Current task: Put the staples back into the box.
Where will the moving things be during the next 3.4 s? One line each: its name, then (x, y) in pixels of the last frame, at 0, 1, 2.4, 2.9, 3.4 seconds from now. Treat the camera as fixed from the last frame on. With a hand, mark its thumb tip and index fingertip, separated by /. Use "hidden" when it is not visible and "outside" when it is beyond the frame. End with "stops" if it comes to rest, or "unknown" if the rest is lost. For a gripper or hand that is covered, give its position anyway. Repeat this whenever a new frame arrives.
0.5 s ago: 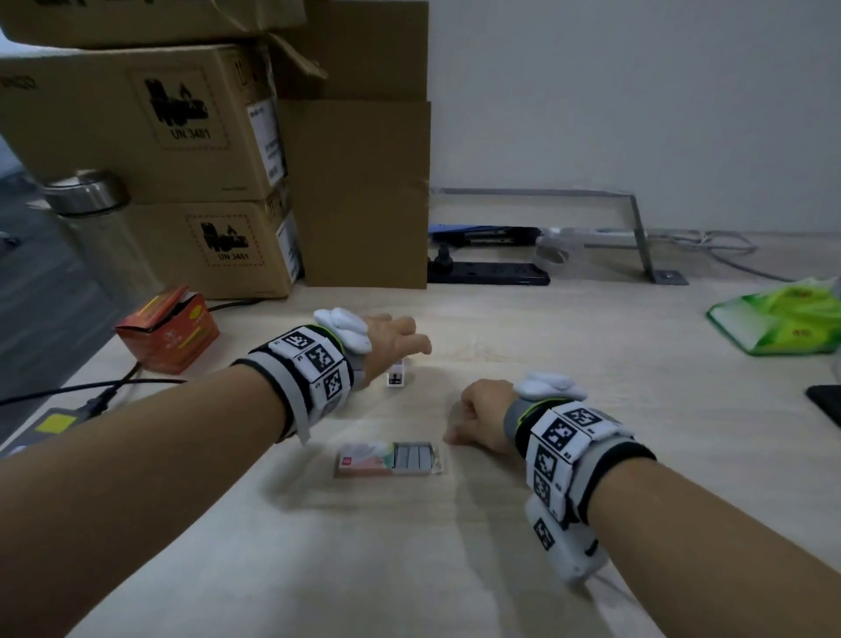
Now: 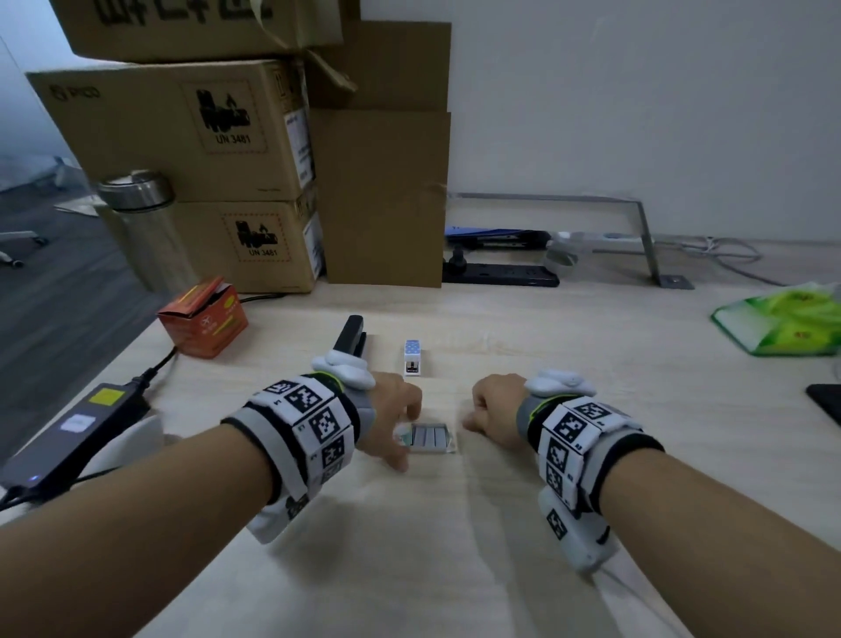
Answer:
small pastel staple box with sliding tray: (418, 437) (428, 387) (455, 375) (474, 372) (478, 371)
left hand: (412, 465)/(413, 417) (435, 402)/(426, 383) (472, 397)/(463, 357) (459, 377)/(486, 343) (467, 380)/(486, 344)
right hand: (464, 417)/(487, 421) (440, 371)/(446, 393) (457, 381)/(473, 411) (490, 394)/(500, 421) (483, 402)/(507, 426)

